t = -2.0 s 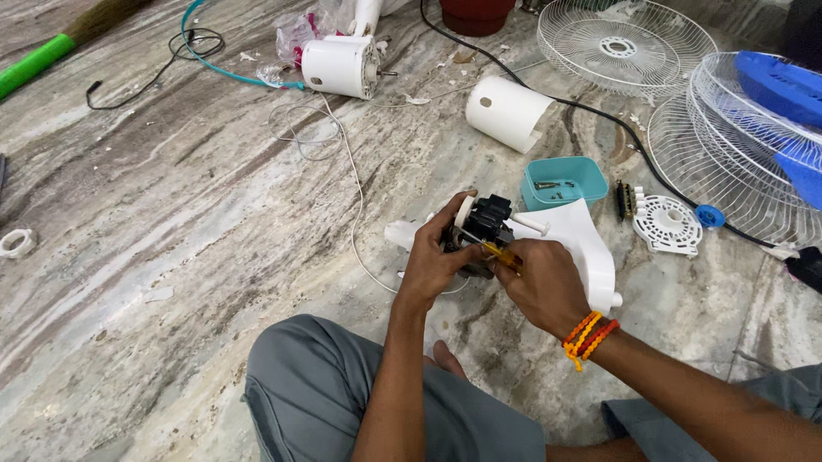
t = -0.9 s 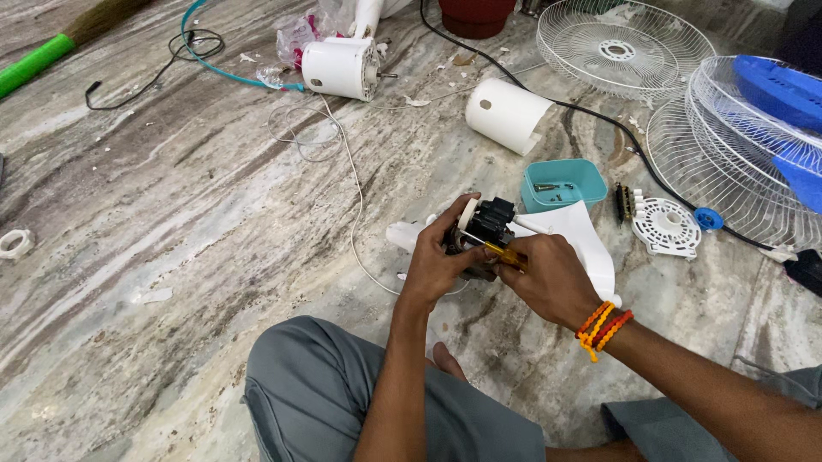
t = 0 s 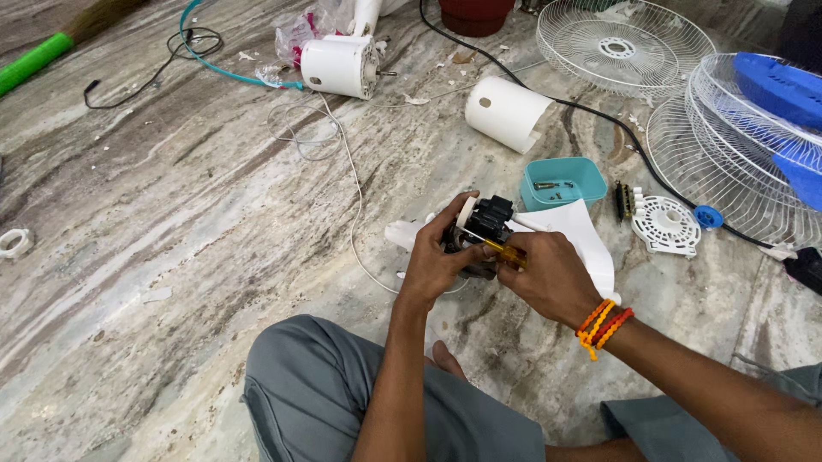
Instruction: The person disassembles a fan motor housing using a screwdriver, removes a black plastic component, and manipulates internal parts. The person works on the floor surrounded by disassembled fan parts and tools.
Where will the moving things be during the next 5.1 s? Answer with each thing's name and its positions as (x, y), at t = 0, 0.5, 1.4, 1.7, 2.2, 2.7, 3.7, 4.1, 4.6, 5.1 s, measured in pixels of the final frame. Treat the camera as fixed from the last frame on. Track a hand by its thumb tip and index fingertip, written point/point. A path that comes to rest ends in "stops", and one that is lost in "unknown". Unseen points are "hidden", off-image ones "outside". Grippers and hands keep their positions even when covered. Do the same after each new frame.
yellow-handled screwdriver: (503, 250) (504, 247) (602, 154) (600, 158) (546, 183) (502, 201) (506, 201) (510, 200) (510, 205) (519, 205)
fan motor with black gearbox: (483, 231) (484, 232) (486, 231) (487, 228) (492, 228) (491, 237) (486, 247) (488, 245) stops
left hand: (493, 253)/(476, 193) (495, 252)/(477, 192) (501, 251)/(478, 193) (502, 249)/(477, 194) (506, 250)/(483, 196) (505, 264)/(482, 204) (498, 282)/(459, 229) (496, 283)/(459, 229) (501, 287)/(463, 232) (502, 285)/(466, 230)
right hand: (499, 270)/(509, 260) (500, 265)/(514, 259) (582, 171)/(576, 171) (583, 177)/(586, 181) (522, 190)/(529, 199) (495, 247)/(518, 220) (488, 242)/(528, 233) (492, 239)/(526, 230) (494, 244)/(534, 234) (498, 244)/(542, 234)

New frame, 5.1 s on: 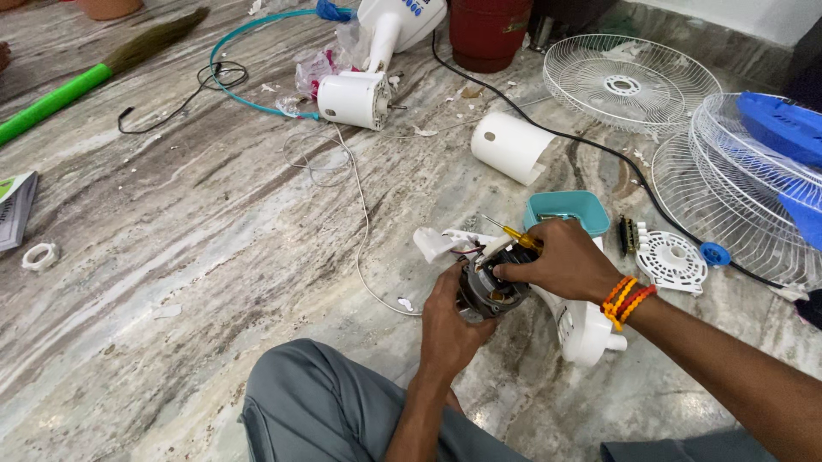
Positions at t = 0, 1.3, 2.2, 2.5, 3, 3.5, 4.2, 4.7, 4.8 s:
yellow-handled screwdriver: (519, 237) (520, 247) (517, 285) (505, 286) (500, 283) stops
fan motor with black gearbox: (495, 278) (472, 258) (464, 262) stops
left hand: (501, 316)/(467, 261) (489, 269)/(445, 228) (470, 266)/(445, 229) stops
right hand: (498, 276)/(543, 267) (501, 258)/(501, 239) (507, 291)/(510, 277) (506, 294)/(504, 281) (503, 294)/(500, 286) (502, 288)/(504, 290) (508, 285)/(508, 284) (504, 280)/(530, 304) (498, 278)/(523, 305)

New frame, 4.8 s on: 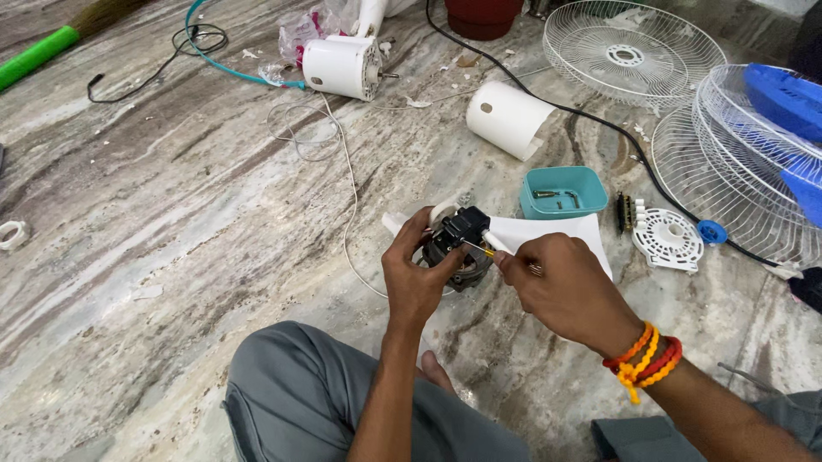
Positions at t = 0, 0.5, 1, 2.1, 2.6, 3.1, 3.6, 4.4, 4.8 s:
yellow-handled screwdriver: (497, 257) (499, 261) (499, 260) (500, 261) (500, 262) (496, 260) (495, 259) (512, 264) (510, 269)
right hand: (491, 256)/(517, 284) (489, 266)/(502, 267) (495, 266)/(504, 264) (493, 269)/(501, 265) (490, 269)/(502, 269) (500, 268)/(498, 280) (502, 265)/(512, 267) (495, 269)/(514, 276) (498, 275)/(504, 262)

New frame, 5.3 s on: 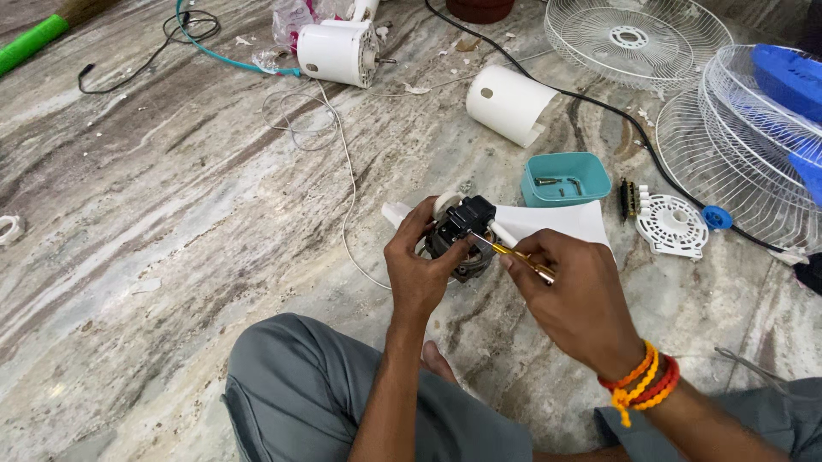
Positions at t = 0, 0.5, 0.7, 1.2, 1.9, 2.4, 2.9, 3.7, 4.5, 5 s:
yellow-handled screwdriver: (512, 255) (504, 252) (514, 258) (514, 263) (514, 264) (513, 268) (507, 238) (509, 231) (599, 174) (590, 171)
right hand: (504, 257)/(516, 254) (511, 256)/(518, 271) (500, 264)/(513, 259) (503, 269)/(517, 270) (499, 265)/(519, 269) (504, 275)/(517, 272) (479, 239)/(481, 267) (479, 240)/(481, 241) (582, 191)/(583, 183) (581, 186)/(585, 188)

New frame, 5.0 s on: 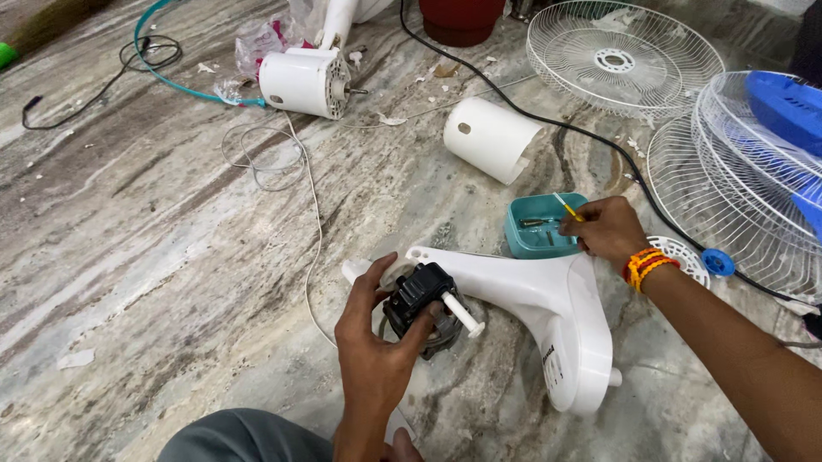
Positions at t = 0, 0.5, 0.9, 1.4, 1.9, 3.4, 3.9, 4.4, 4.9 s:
yellow-handled screwdriver: (572, 212) (550, 230) (479, 304) (470, 319) (475, 320) (469, 311) stops
left hand: (437, 308)/(394, 257) (418, 297)/(377, 253) (406, 298)/(370, 253) (408, 303)/(372, 257) (411, 304)/(375, 258) (416, 308)/(382, 261) stops
right hand: (562, 228)/(566, 230) (546, 246)/(545, 231) (483, 322)/(479, 312) (467, 333)/(465, 326) (468, 336)/(471, 323) (476, 327)/(476, 332) (476, 328)/(477, 340) (476, 321)/(496, 353) (479, 317)/(486, 345)

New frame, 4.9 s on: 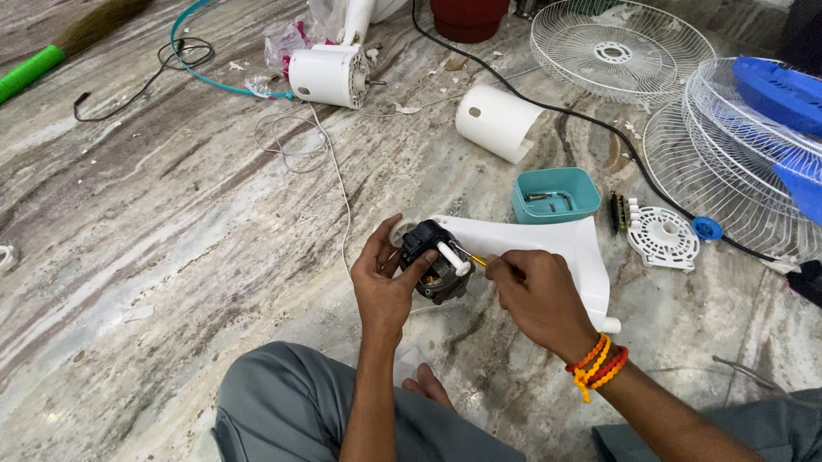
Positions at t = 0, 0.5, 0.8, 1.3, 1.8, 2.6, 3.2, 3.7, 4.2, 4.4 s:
yellow-handled screwdriver: (480, 261) (479, 260) (489, 269) (484, 275) (501, 249) (482, 232) (483, 234) (529, 208) (581, 178) (566, 182)
small metal screw: hidden hidden hidden hidden hidden hidden hidden (496, 224) (560, 194) hidden
right hand: (489, 261)/(495, 289) (490, 265)/(492, 283) (480, 275)/(488, 269) (473, 283)/(486, 275) (473, 257)/(472, 268) (454, 245)/(456, 256) (457, 249)/(459, 257) (505, 224)/(501, 228) (563, 193)/(574, 199) (552, 198)/(553, 206)

